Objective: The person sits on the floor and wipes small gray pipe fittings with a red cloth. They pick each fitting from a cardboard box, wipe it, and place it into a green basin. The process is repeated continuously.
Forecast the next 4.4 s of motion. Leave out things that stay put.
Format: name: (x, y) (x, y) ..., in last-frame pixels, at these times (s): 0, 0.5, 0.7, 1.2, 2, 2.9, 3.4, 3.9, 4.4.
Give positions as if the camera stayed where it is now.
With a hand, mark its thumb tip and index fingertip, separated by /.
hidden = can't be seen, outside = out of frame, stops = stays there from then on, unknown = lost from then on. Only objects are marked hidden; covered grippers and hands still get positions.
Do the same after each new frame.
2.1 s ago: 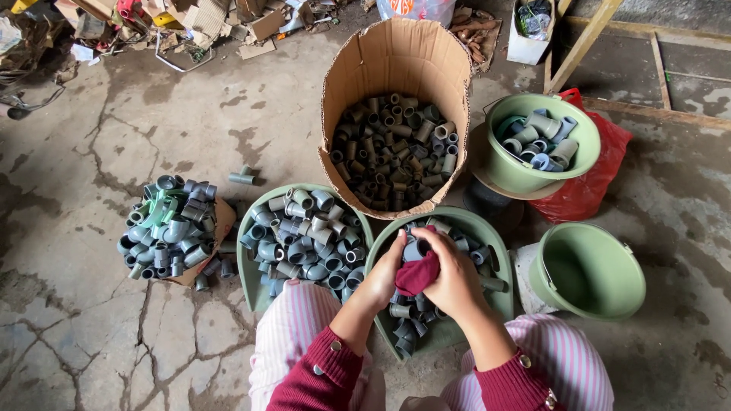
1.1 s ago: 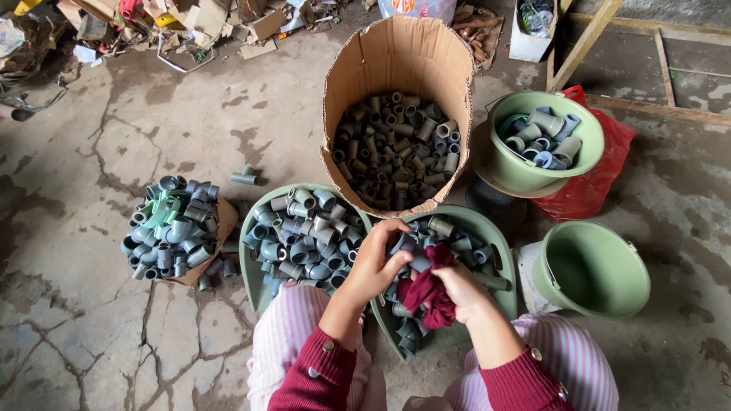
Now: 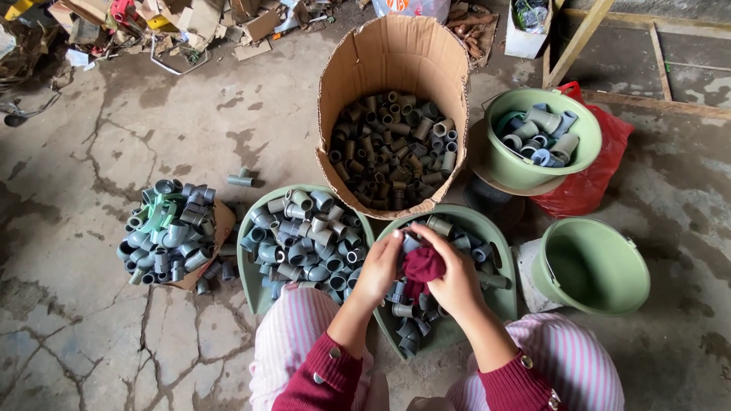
red cloth: (421, 267) (430, 271) (421, 271) (430, 282) (417, 271) (440, 258) (452, 262) (470, 244) (443, 241)
blue-gray pipe fitting: (410, 243) (407, 251) (406, 254) (418, 269) (409, 254) (405, 236) (420, 258) (438, 243) hidden
left hand: (408, 230)/(423, 237) (411, 254)/(416, 221) (398, 240)/(397, 209) (409, 251)/(412, 226) (394, 235)/(400, 239) (396, 229)/(411, 223) (420, 240)/(439, 246) (442, 238)/(454, 241) (432, 247)/(440, 246)
right hand: (418, 262)/(411, 230) (429, 256)/(421, 244) (427, 270)/(412, 243) (431, 277)/(428, 259) (424, 274)/(419, 253) (434, 267)/(437, 222) (456, 239)/(448, 251) (457, 243)/(479, 220) (444, 246)/(448, 228)

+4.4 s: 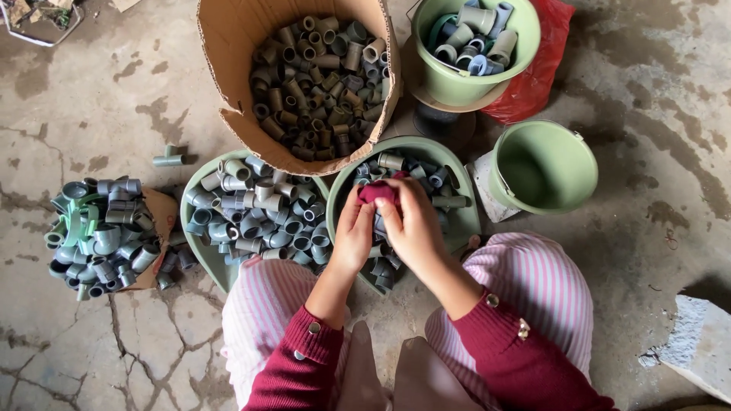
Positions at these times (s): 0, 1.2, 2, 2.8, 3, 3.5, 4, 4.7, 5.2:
red cloth: (378, 193) (376, 232) (459, 68) (376, 84) (350, 88) (356, 91) (371, 85) (413, 87) (372, 203)
blue-gray pipe fitting: hidden (356, 210) (444, 34) (463, 61) stops
blue-gray pipe fitting: hidden hidden hidden hidden hidden hidden hidden (358, 119) (376, 191)
left hand: (371, 200)/(379, 198) (332, 210)/(339, 202) (312, 173)/(340, 158) (318, 98)/(318, 102) (326, 119)/(320, 121) (352, 132)/(351, 136) (340, 151)/(346, 149) (367, 123)/(366, 120) (347, 222)/(359, 199)
right hand: (380, 198)/(382, 178) (369, 203)/(365, 191) (473, 45)/(463, 53) (359, 103)/(382, 65) (354, 107)/(353, 76) (345, 101)/(363, 73) (357, 93)/(375, 65) (416, 53)/(424, 66) (357, 215)/(380, 204)

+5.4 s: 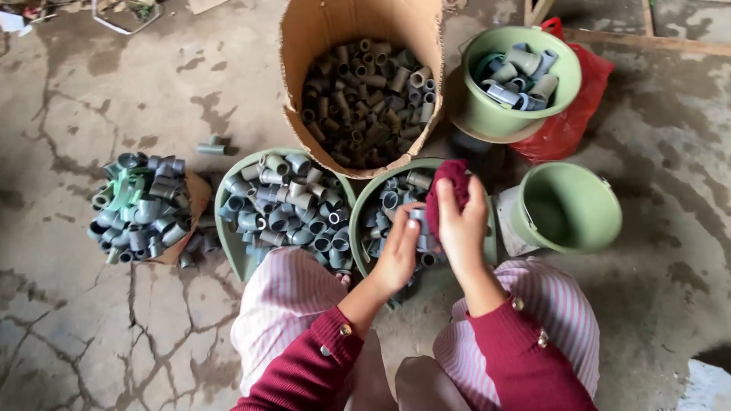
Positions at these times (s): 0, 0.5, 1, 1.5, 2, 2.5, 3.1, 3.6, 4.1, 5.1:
red cloth: (448, 192) (451, 170) (391, 199) (380, 206) (388, 199) (380, 208) (380, 211) (379, 219) (399, 220) (393, 212)
blue-gray pipe fitting: (420, 226) (414, 210) (382, 181) (363, 182) (372, 182) (369, 186) (374, 192) (371, 189) (377, 190) (366, 196)
left hand: (413, 225)/(429, 208) (394, 201)/(415, 199) (366, 180)/(384, 169) (344, 179)/(366, 162) (368, 186)/(379, 177) (359, 180)/(375, 186) (365, 188)/(374, 194) (355, 171)/(379, 182) (356, 178)/(386, 173) (340, 182)/(377, 175)
right hand: (441, 186)/(454, 181) (467, 157)/(476, 149) (385, 208)/(383, 194) (373, 207)/(379, 192) (379, 201)/(387, 189) (374, 212)/(384, 200) (374, 214)/(382, 205) (372, 228)/(375, 211) (389, 209)/(398, 202) (386, 205)/(386, 194)

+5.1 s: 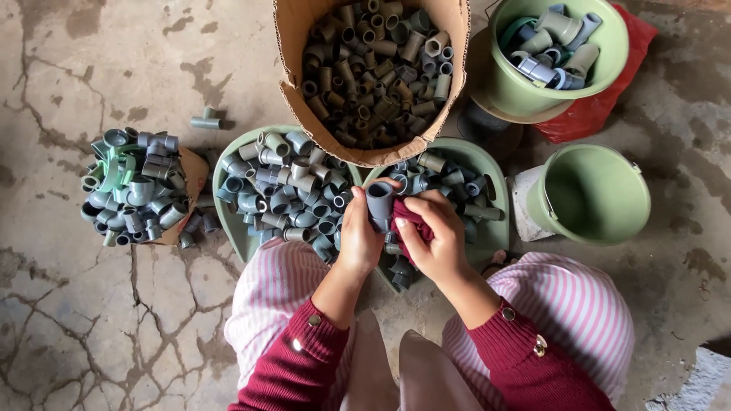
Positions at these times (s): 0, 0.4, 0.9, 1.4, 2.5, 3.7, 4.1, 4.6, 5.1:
red cloth: (411, 224) (404, 220) (413, 216) (395, 210) (424, 251) (435, 279) (483, 207) (554, 99) (460, 61)
blue-gray pipe fitting: (380, 204) (370, 198) (382, 192) (383, 187) (391, 197) (397, 247) (460, 142) (589, 62) (578, 43)
left hand: (350, 189)/(393, 179) (371, 198)/(378, 188) (372, 191)/(398, 168) (364, 187)/(385, 174) (371, 198)/(394, 181) (406, 236)/(427, 205) (391, 215)/(376, 164) (379, 168)/(368, 135) (336, 102)/(349, 95)
right hand: (403, 216)/(403, 202) (391, 217)/(392, 202) (407, 202)/(409, 188) (390, 217)/(393, 199) (403, 211)/(409, 232) (407, 250)/(407, 256) (480, 162)/(463, 174) (566, 68)/(559, 64) (460, 16)/(460, 11)

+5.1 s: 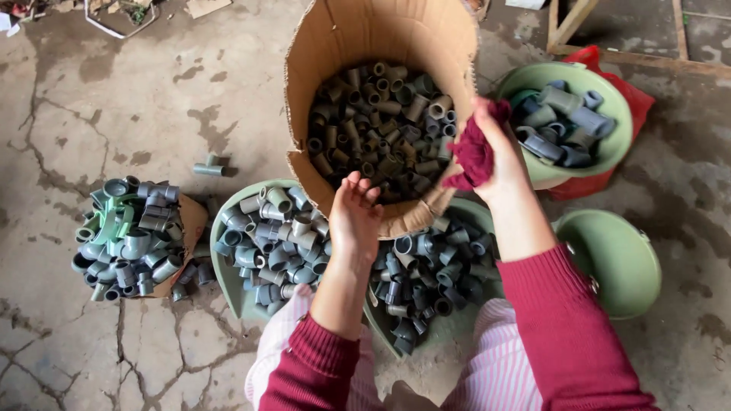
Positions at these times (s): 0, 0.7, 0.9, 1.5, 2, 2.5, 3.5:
red cloth: (475, 148) (425, 121) (417, 116) (401, 259) (426, 313) (421, 321) (443, 324)
light gray pipe fitting: (440, 107) (435, 103) (432, 104) (367, 187) (416, 258) (432, 272) (411, 263)
left hand: (348, 182)/(361, 174) (316, 173)/(328, 168) (319, 173)/(331, 169) (373, 195)/(387, 183) (394, 263)/(421, 274) (390, 274)/(432, 267) (406, 286)/(426, 264)
right hand: (476, 109)/(475, 101) (430, 141)/(438, 112) (425, 133)/(433, 112) (384, 259)/(366, 222) (421, 321)/(427, 306) (425, 329)/(421, 319) (445, 331)/(448, 311)

